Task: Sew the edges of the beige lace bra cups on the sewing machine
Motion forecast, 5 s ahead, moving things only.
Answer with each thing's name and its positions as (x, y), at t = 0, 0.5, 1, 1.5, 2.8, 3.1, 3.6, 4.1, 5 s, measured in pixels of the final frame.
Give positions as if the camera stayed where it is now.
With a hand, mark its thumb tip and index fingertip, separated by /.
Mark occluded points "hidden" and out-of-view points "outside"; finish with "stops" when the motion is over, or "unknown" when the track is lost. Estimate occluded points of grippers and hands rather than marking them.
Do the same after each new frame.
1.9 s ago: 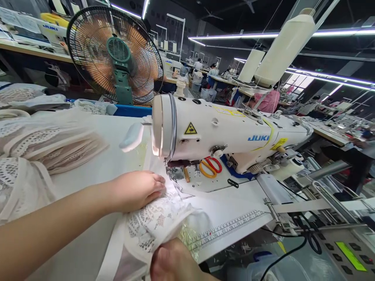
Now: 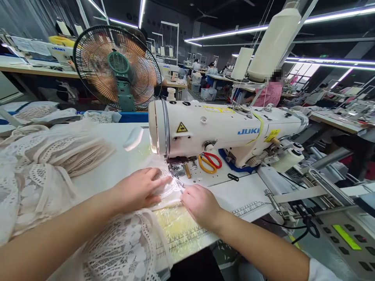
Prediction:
beige lace bra: (141, 219) (146, 212) (143, 214) (144, 206) (154, 206) (156, 205) (159, 204) (162, 203) (161, 199)
left hand: (157, 196)/(169, 181) (165, 208)/(175, 204) (165, 191)/(173, 190) (163, 178)/(167, 178) (159, 182)/(162, 184) (156, 184)/(164, 179) (157, 182)/(164, 180) (155, 187)/(164, 179) (154, 178)/(161, 175)
right hand: (184, 198)/(185, 204) (181, 199)/(178, 202) (170, 196)/(173, 186) (174, 198)/(172, 182) (170, 207)/(177, 212) (173, 200)/(178, 206) (177, 197)/(179, 203) (177, 195)/(179, 203) (177, 191)/(178, 196)

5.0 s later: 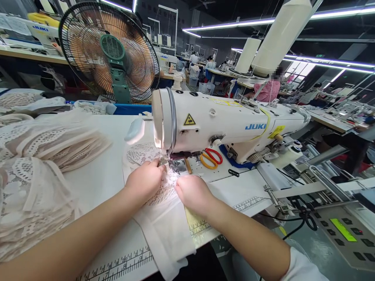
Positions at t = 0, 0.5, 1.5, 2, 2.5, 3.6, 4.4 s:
beige lace bra: (162, 195) (162, 191) (158, 177) (159, 171) (162, 174) (157, 165) (155, 159)
left hand: (155, 173)/(161, 171) (156, 195)/(159, 178) (156, 181)/(152, 160) (155, 170)/(149, 160) (155, 161)/(152, 160) (167, 195)/(172, 197) (158, 178)/(166, 178)
right hand: (178, 186)/(179, 192) (181, 195)/(179, 196) (179, 194)/(173, 176) (188, 209)/(187, 206) (198, 219)/(197, 219) (184, 200)/(180, 194) (177, 192)/(174, 172)

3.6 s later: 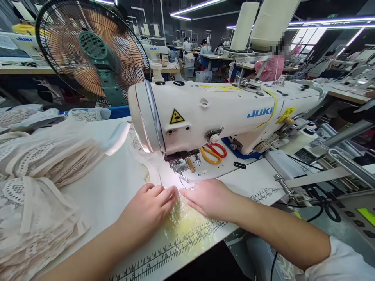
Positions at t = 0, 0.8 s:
left hand: (169, 199)/(175, 200) (159, 181)/(168, 179)
right hand: (188, 202)/(184, 195) (180, 194)/(175, 172)

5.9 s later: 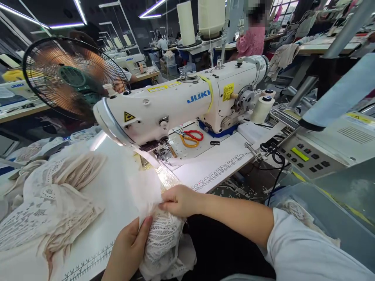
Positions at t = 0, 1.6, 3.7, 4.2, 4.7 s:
beige lace bra: (159, 226) (180, 218) (169, 204) (156, 193) (149, 189)
left hand: (154, 218)/(146, 239) (142, 173)/(144, 160) (152, 171)/(155, 169) (157, 173)/(163, 175) (158, 170)/(160, 172)

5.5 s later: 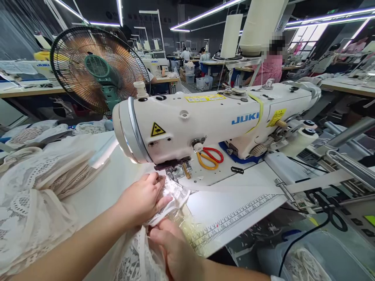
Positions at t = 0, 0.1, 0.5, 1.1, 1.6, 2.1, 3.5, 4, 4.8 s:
beige lace bra: (144, 228) (140, 230) (129, 235) (136, 229) (136, 216) (138, 212) (142, 223) (154, 217) (161, 214)
left hand: (169, 196)/(164, 180) (166, 198)/(163, 179) (148, 203)/(165, 197) (167, 233)/(177, 217) (164, 210)/(174, 204) (161, 192)/(169, 188) (153, 185)/(142, 197) (148, 190)/(160, 179) (160, 188)/(165, 184)
right hand: (148, 234)/(135, 227) (145, 242)/(134, 233) (192, 200)/(175, 190) (182, 207)/(184, 210) (182, 204)/(177, 203) (179, 191)/(177, 194) (157, 239)/(158, 234) (180, 214)/(170, 207) (184, 207)/(178, 206)

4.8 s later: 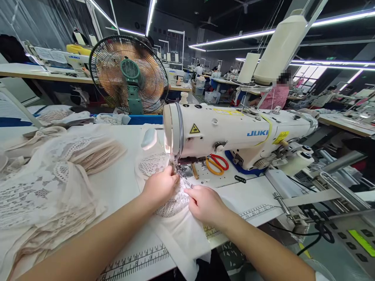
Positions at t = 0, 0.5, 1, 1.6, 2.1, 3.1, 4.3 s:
beige lace bra: (170, 205) (171, 203) (170, 203) (170, 198) (170, 194) (166, 178) (169, 177)
left hand: (172, 181)/(174, 180) (171, 178)/(174, 179) (174, 177)/(176, 179) (174, 175)/(174, 173) (165, 207)/(165, 180) (160, 186)/(159, 161) (185, 233)/(192, 227)
right hand: (193, 201)/(186, 200) (193, 200)/(185, 198) (194, 200)/(192, 202) (190, 194)/(187, 195) (193, 210)/(186, 205) (188, 199)/(178, 179) (208, 229)/(201, 227)

